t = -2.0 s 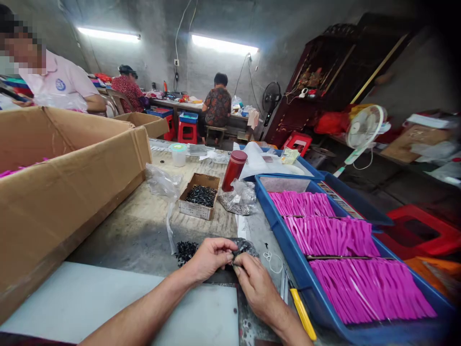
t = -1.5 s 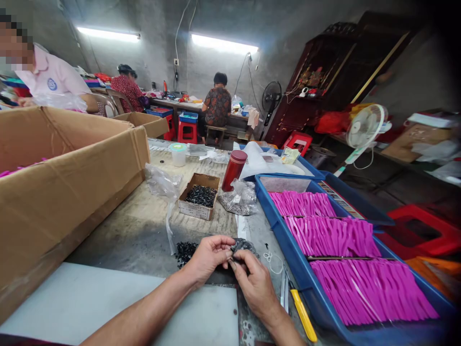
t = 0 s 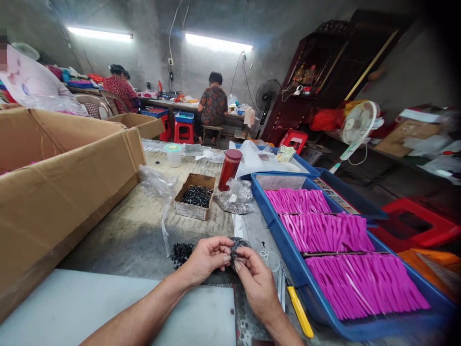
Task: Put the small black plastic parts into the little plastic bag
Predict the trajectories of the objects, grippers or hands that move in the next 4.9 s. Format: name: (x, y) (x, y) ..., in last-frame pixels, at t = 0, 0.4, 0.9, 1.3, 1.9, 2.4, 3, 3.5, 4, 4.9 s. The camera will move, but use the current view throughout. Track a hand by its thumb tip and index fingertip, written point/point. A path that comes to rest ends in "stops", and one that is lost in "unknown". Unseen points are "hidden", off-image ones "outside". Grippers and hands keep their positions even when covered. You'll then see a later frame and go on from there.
small black plastic part: (233, 254) (233, 254) (234, 254) (234, 254) (233, 254) (200, 210) hidden hidden hidden hidden
left hand: (234, 258)/(234, 247) (234, 259)/(235, 247) (235, 261)/(235, 248) (235, 263)/(236, 249) (229, 262)/(236, 250) (204, 219)/(203, 209) (194, 219)/(201, 216) (193, 254)/(197, 259) (194, 247)/(198, 250) (212, 243)/(213, 242)
right hand: (237, 262)/(233, 253) (236, 262)/(233, 254) (237, 260)/(237, 256) (237, 262)/(235, 253) (234, 260)/(232, 251) (245, 257)/(243, 252) (248, 261)/(245, 256) (248, 262)/(244, 257) (248, 263)/(243, 258) (247, 259)/(241, 257)

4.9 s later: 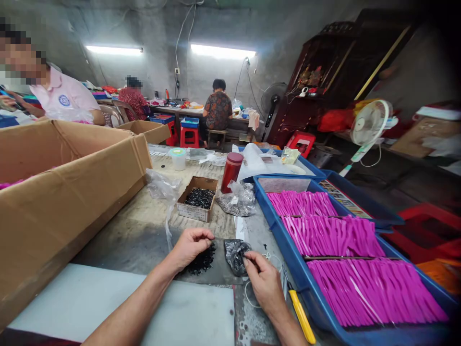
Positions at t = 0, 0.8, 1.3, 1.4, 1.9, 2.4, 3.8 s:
small black plastic part: (212, 240) (216, 244) (218, 248) (219, 248) (219, 250) (221, 251) (225, 258)
left hand: (212, 243)/(213, 242) (213, 247)/(219, 246) (218, 255)/(222, 250) (218, 256)/(222, 251) (220, 259)/(223, 251) (220, 260)/(225, 252) (226, 266)/(229, 254)
right hand: (247, 260)/(242, 258) (244, 259)/(237, 262) (245, 260)/(238, 262) (245, 259)/(238, 261) (246, 261)/(237, 257) (239, 263)/(235, 265) (236, 258)/(236, 261)

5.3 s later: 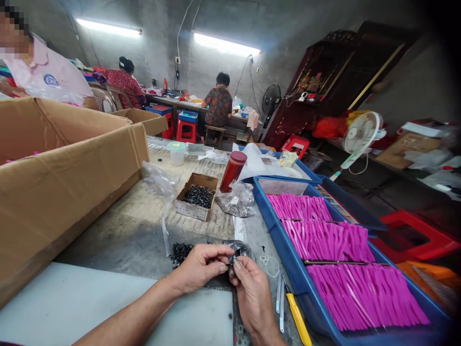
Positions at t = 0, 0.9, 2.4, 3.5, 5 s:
left hand: (229, 268)/(235, 256) (228, 269)/(236, 252) (194, 197)/(200, 192) (207, 246)/(208, 249) (217, 247)/(213, 249)
right hand: (236, 261)/(233, 266) (232, 265)/(233, 275) (254, 263)/(249, 259) (252, 263)/(246, 260) (239, 261)/(234, 264)

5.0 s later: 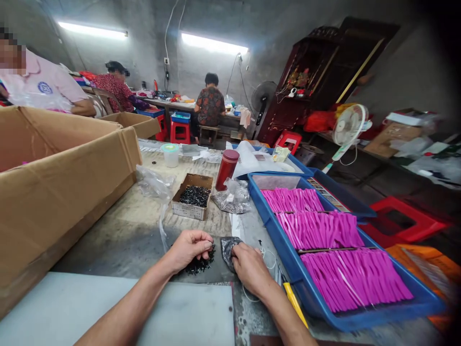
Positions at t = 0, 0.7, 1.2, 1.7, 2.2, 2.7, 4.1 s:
small black plastic part: (212, 242) (211, 240) (215, 246) (220, 254) (226, 257) stops
left hand: (213, 245)/(211, 247) (213, 242)/(209, 244) (218, 250)/(214, 251) (221, 257)/(220, 262) (224, 259)/(225, 264) stops

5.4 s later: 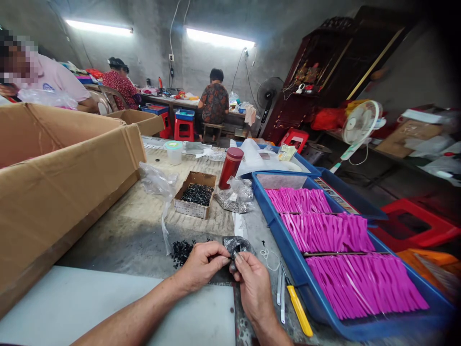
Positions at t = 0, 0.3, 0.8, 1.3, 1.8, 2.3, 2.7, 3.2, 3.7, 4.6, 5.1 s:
small black plastic part: (233, 257) (233, 257) (231, 258) (231, 258) (231, 257) (206, 213) hidden hidden hidden hidden hidden
left hand: (227, 258)/(230, 264) (227, 259)/(231, 265) (226, 259)/(229, 267) (227, 258)/(230, 266) (226, 258)/(229, 265) (204, 217)/(204, 220) (201, 195)/(204, 194) (204, 239)/(210, 241) (206, 237)/(208, 242) (230, 255)/(232, 264) (227, 254)/(231, 263)
right hand: (236, 255)/(234, 263) (236, 255)/(234, 264) (232, 256)/(232, 267) (233, 256)/(233, 267) (232, 255)/(231, 265) (248, 253)/(243, 253) (249, 256)/(243, 256) (249, 256)/(242, 256) (249, 256)/(243, 256) (238, 259)/(232, 262) (244, 253)/(238, 254)

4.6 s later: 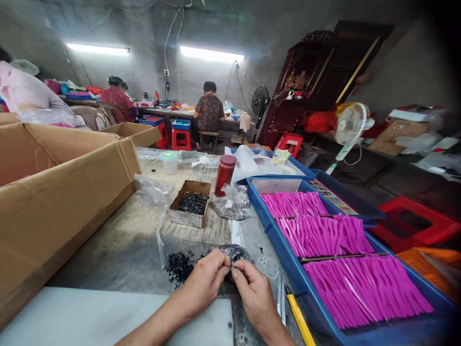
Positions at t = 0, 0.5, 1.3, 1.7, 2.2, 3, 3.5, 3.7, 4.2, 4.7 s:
small black plastic part: (231, 265) (229, 262) (223, 259) (224, 260) (228, 262) (229, 264) stops
right hand: (234, 270)/(228, 272) (240, 262)/(235, 264) (237, 265)/(231, 267) (240, 265)/(234, 269) (242, 266)/(233, 259) (236, 269)/(236, 268) (237, 263)/(236, 268) (236, 265)/(236, 268) (236, 265)/(237, 270) (234, 266)/(232, 275)

